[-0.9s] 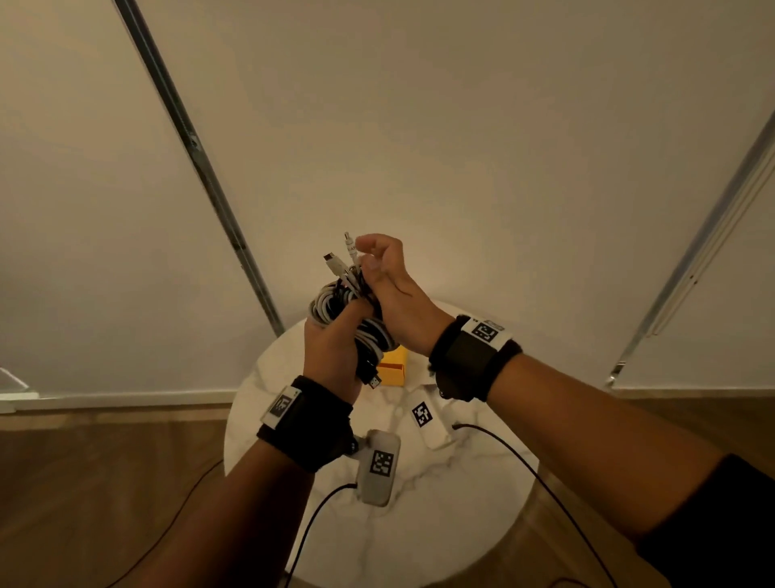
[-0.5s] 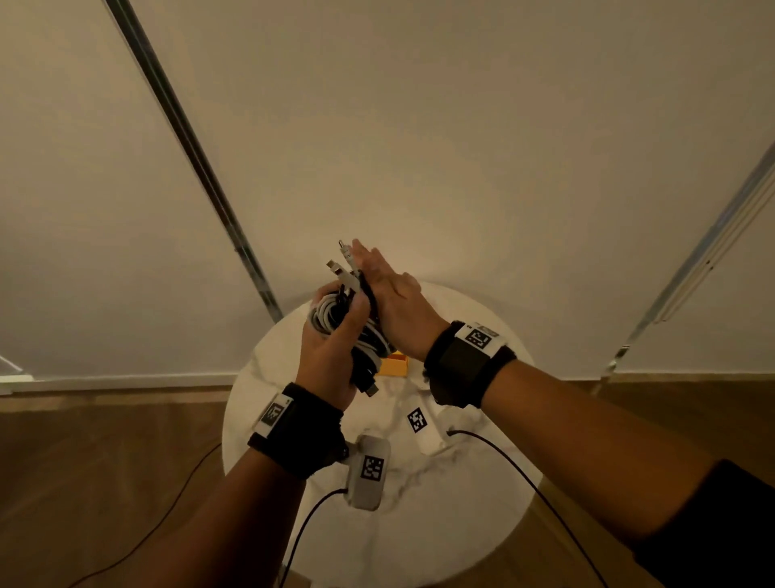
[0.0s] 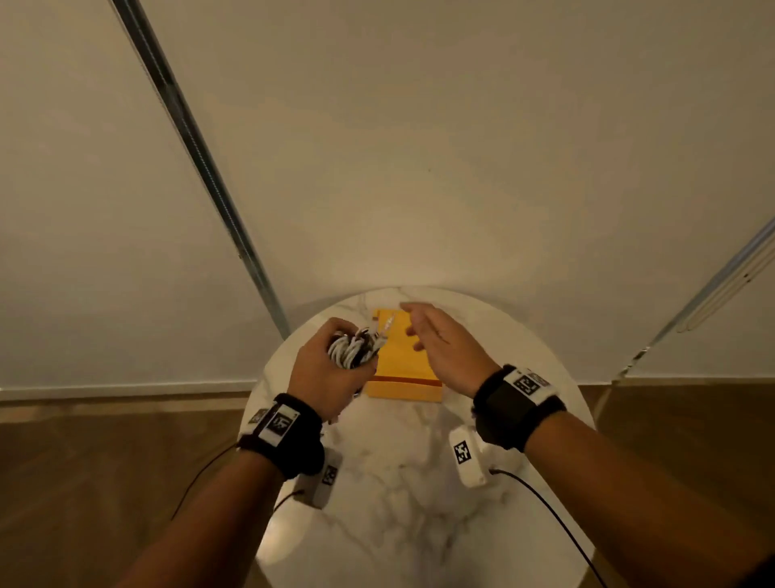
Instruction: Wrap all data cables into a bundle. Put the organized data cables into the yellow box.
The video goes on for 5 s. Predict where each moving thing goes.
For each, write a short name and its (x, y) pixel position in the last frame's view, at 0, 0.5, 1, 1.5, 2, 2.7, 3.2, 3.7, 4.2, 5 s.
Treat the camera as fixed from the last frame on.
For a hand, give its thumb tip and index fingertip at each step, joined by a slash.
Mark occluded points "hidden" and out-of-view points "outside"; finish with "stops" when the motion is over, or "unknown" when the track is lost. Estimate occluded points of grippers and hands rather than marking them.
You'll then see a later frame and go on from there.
bundle of black and white data cables: (354, 348) (384, 352) (398, 361) (400, 363) (400, 364) (400, 365) (417, 415) (411, 415) (406, 413) (403, 408)
orange drawer of the yellow box: (404, 388) (401, 392) (401, 395) (398, 395) (400, 403) (402, 408) (402, 408) (399, 414) (394, 410) (391, 404)
left hand: (378, 357)/(360, 343) (375, 350)/(383, 332) (393, 360)/(398, 342) (395, 363)/(400, 347) (398, 372)/(400, 350) (394, 371)/(399, 352) (415, 416)/(417, 398) (419, 423)/(415, 390) (411, 411)/(414, 389) (405, 403)/(407, 402)
right hand: (414, 312)/(400, 303) (399, 405)/(406, 379) (412, 408)/(408, 393) (419, 394)/(413, 400) (428, 424)/(411, 416) (433, 394)/(430, 363) (430, 382)/(429, 357) (410, 449)/(419, 374) (404, 439)/(416, 387) (400, 427)/(405, 366)

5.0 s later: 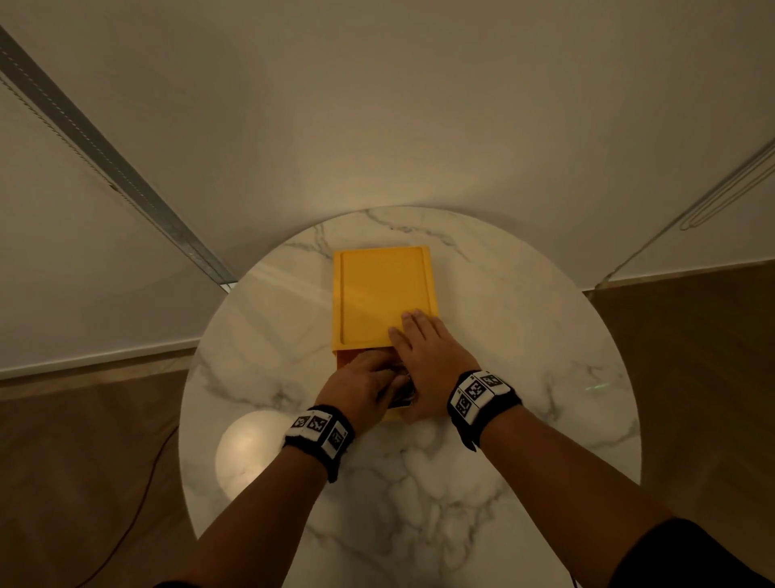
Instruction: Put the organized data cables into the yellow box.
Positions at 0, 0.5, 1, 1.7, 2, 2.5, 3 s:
bundle of black and white data cables: (400, 386) (392, 365) (387, 360) (381, 349) (384, 349) hidden hidden
orange drawer of the yellow box: (383, 382) (385, 374) (386, 371) (383, 359) stops
left hand: (402, 380)/(403, 375) (382, 384)/(389, 352) (373, 386)/(387, 363) (361, 361)/(371, 357) (363, 361)/(368, 354) (356, 369)/(369, 357) (360, 360)/(361, 355)
right hand: (399, 411)/(395, 326) (386, 390)/(395, 337) (397, 384)/(399, 340) (409, 362)/(401, 346) (418, 355)/(408, 349) (425, 361)/(411, 352) (422, 362)/(410, 353)

